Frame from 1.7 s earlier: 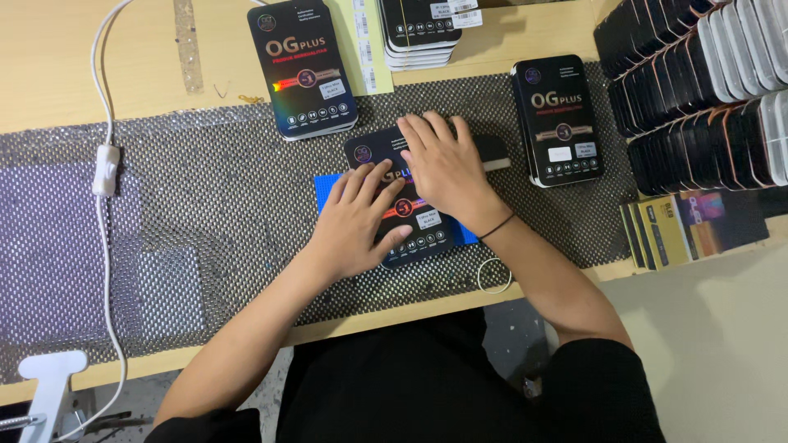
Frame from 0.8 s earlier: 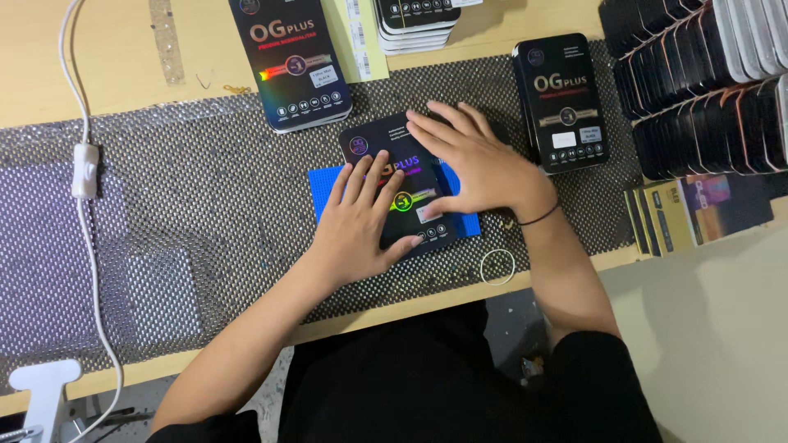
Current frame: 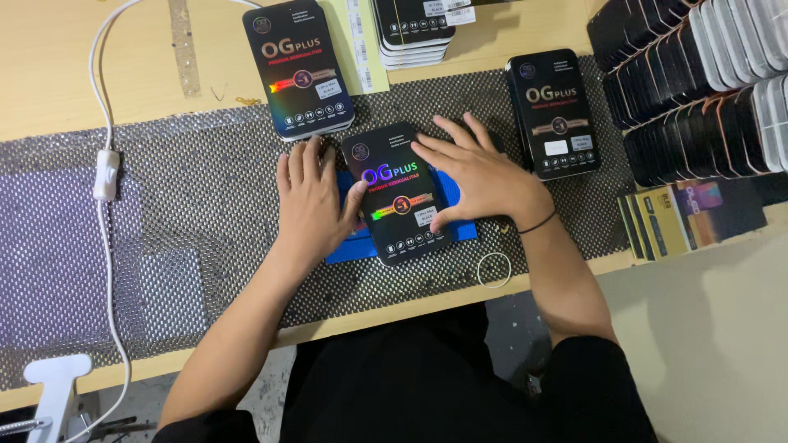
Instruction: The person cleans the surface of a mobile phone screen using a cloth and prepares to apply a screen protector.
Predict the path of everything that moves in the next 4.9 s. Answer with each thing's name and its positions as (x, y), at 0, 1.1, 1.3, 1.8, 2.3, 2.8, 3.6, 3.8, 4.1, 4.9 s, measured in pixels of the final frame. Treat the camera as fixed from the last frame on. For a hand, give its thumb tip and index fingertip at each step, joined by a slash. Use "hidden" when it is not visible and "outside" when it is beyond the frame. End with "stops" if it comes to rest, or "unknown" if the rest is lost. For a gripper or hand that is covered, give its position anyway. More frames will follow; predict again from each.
black OG Plus screen box: (398, 193) (421, 149) (513, 86) (556, 103) stops
black OG Plus screen box: (298, 68) (298, 68) (298, 68) (298, 68) (298, 68) (298, 68) (287, 75) (305, 78) (385, 112) (356, 212)
left hand: (366, 186)/(331, 153) (369, 194)/(363, 150) (353, 178)/(354, 150) (357, 181)/(363, 157) (339, 178)/(361, 155) (336, 178)/(352, 153) (253, 130)/(243, 96) (286, 144)/(268, 122) (367, 194)/(341, 168) (385, 200)/(395, 179)
right hand: (427, 237)/(411, 144) (403, 203)/(420, 105) (473, 123)/(534, 46) (525, 115)/(574, 63) (510, 118)/(575, 66) (511, 117)/(575, 63) (393, 199)/(374, 156) (397, 172)/(409, 102) (455, 115)/(444, 89) (402, 200)/(390, 163)

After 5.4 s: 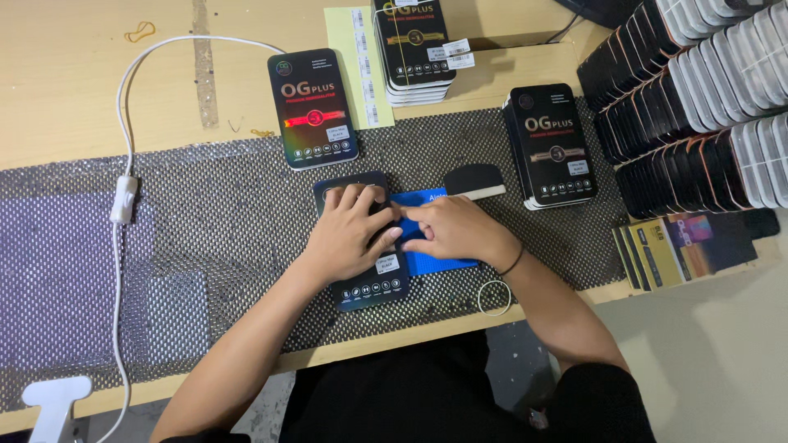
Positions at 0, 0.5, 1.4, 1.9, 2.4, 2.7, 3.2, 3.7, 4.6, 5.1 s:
black OG Plus screen box: (361, 241) (358, 241) (327, 248) (326, 250) (323, 250) (323, 249) (323, 250) (320, 252) (328, 246) (305, 248)
black phone screen: hidden hidden (359, 241) (359, 241) (359, 241) (361, 240) (362, 240) (361, 237) (430, 168) (423, 173)
clear printed OG Plus film: hidden hidden (359, 241) (359, 241) (359, 241) (361, 240) (362, 240) (361, 237) (430, 168) (423, 173)
left hand: (396, 232)/(394, 217) (400, 234)/(390, 218) (294, 183)/(264, 221) (289, 216)/(265, 195) (308, 215)/(294, 183) (349, 214)/(339, 188) (361, 199)/(339, 189) (342, 185)/(341, 184) (274, 214)/(241, 199) (227, 209)/(230, 190)
right hand: (407, 247)/(401, 222) (401, 250)/(420, 238) (396, 242)/(387, 209) (397, 239)/(387, 205) (381, 225)/(376, 195) (373, 231)/(366, 188) (377, 222)/(367, 183) (375, 220)/(372, 191) (460, 146)/(457, 156) (451, 151)/(449, 159)

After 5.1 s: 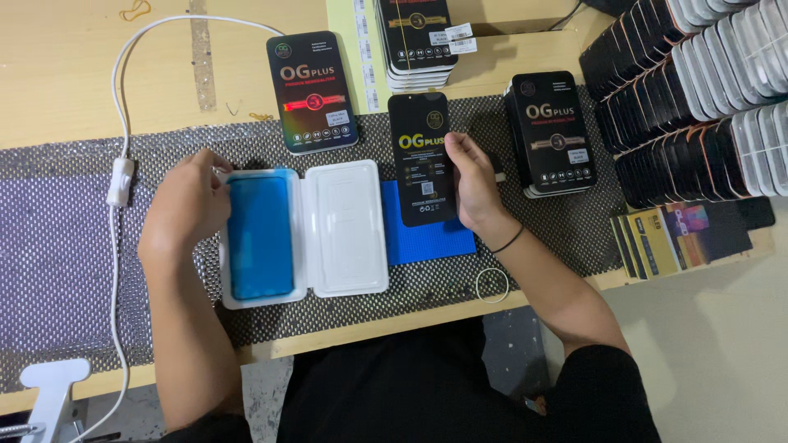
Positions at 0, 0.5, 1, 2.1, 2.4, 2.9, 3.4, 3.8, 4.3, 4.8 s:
black OG Plus screen box: (303, 234) (249, 223) stops
black phone screen: (422, 159) (421, 162) (411, 163) (421, 204) (417, 193) (373, 150) (352, 135) (360, 135) (370, 136) (387, 147)
clear printed OG Plus film: (422, 159) (421, 162) (411, 163) (421, 204) (418, 194) (399, 191) (420, 199) (422, 201) (423, 205) (428, 209)
left hand: (224, 193)/(227, 174) (156, 189)/(147, 162) (415, 232)/(398, 194) (422, 256)/(406, 241) (416, 244)/(401, 226) (388, 215)/(366, 191) (371, 213)/(332, 170) (376, 219)/(341, 166) (379, 224)/(350, 170) (383, 230)/(358, 180)
right hand: (451, 136)/(448, 145) (446, 139)/(442, 127) (441, 144)/(435, 128) (448, 137)/(447, 133) (441, 149)/(446, 147) (448, 205)/(454, 201) (493, 162)/(490, 170) stops

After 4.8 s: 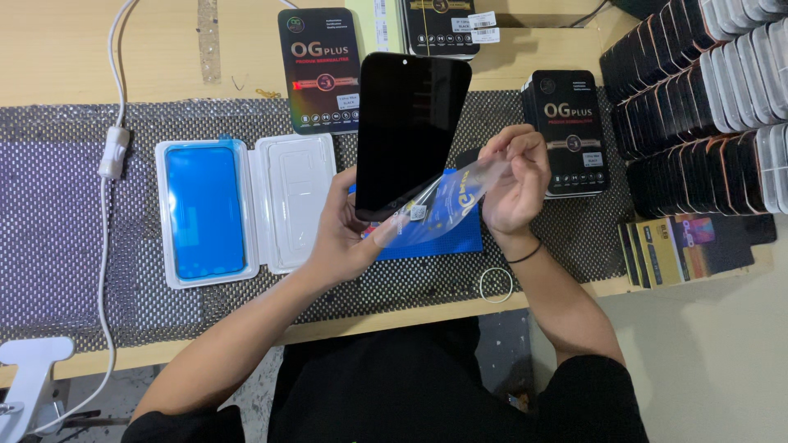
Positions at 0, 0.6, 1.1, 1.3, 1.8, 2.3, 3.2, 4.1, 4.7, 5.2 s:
black phone screen: (406, 135) (402, 130) (398, 129) (394, 125) (309, 90) (306, 91) (314, 92) (332, 97) (345, 103) (370, 113)
clear printed OG Plus film: (443, 203) (440, 204) (440, 205) (438, 205) (401, 187) (386, 190) (386, 192) (392, 198) (398, 195) (412, 203)
left hand: (396, 221)/(374, 167) (395, 220)/(373, 165) (397, 221)/(374, 164) (399, 218)/(370, 158) (360, 171)/(305, 122) (364, 170)/(310, 118) (362, 172)/(315, 122) (364, 173)/(325, 118) (365, 179)/(330, 129) (387, 195)/(353, 139)
right hand: (516, 160)/(512, 162) (514, 159)/(510, 162) (511, 161)/(509, 163) (512, 161)/(507, 164) (477, 188)/(479, 193) (450, 207)/(452, 200) (451, 209)/(452, 203) (458, 213)/(459, 207) (460, 215)/(460, 208) (474, 214)/(480, 211)

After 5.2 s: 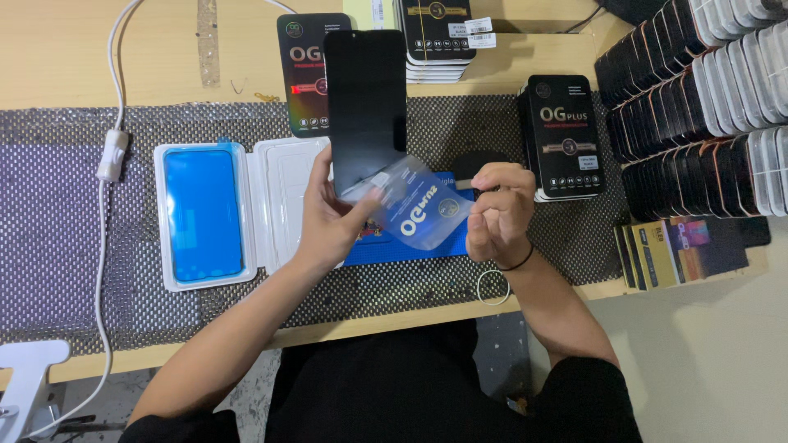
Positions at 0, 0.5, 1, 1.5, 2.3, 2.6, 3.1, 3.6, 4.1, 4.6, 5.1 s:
black phone screen: (368, 117) (379, 117) (356, 106) (369, 102) (402, 125) (402, 125) (385, 117) (373, 114) (367, 108) (370, 108) (431, 155)
clear printed OG Plus film: (410, 206) (412, 218) (390, 213) (370, 249) (371, 262) (372, 261) (364, 250) (442, 198) (384, 223) (368, 246) (463, 202)
left hand: (385, 197)/(351, 142) (389, 203)/(357, 141) (366, 183)/(344, 136) (370, 190)/(353, 137) (393, 208)/(381, 143) (392, 211)/(382, 150) (390, 216)/(359, 148) (387, 203)/(344, 138) (383, 197)/(350, 141) (368, 192)/(350, 145) (400, 229)/(402, 173)
right hand: (472, 217)/(478, 213) (470, 228)/(476, 223) (429, 251)/(438, 246) (370, 324)/(368, 321) (369, 336)/(349, 328) (370, 334)/(347, 328) (375, 315)/(367, 311) (532, 174)/(527, 170) (413, 285)/(425, 271) (378, 315)/(373, 310) (544, 177)/(538, 190)

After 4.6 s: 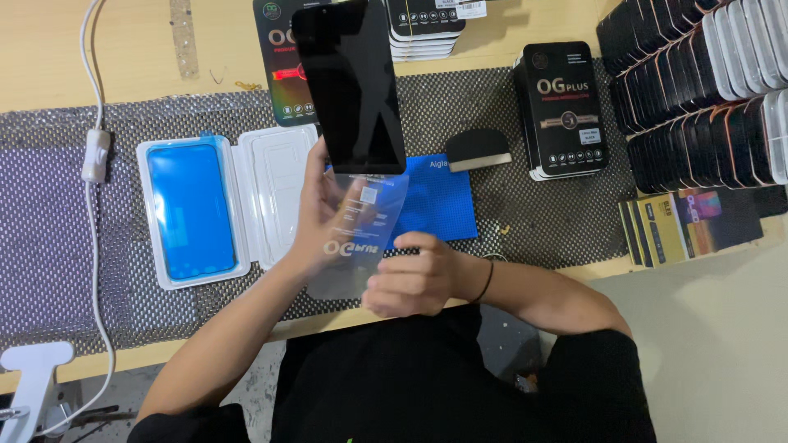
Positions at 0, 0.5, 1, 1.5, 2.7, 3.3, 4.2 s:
black phone screen: (351, 89) (419, 136) (428, 152) (433, 166) (403, 159) (411, 167) (415, 173)
clear printed OG Plus film: (357, 235) (453, 185) (450, 171) (446, 177) (403, 159) (411, 167) (415, 173)
black squeegee with felt edge: (478, 149) (478, 149) hidden hidden (472, 146) (473, 155) (451, 217)
left hand: (354, 179)/(333, 130) (392, 215)/(390, 157) (397, 221)/(407, 165) (404, 227)/(418, 175) (398, 214)/(392, 173) (403, 212)/(401, 201) (417, 114)/(403, 111)
right hand: (371, 305)/(366, 300) (537, 154)/(532, 167) (522, 123)/(520, 138) (514, 129)/(513, 144) (461, 147)/(471, 124) (469, 154)/(473, 143) (458, 216)/(447, 208)

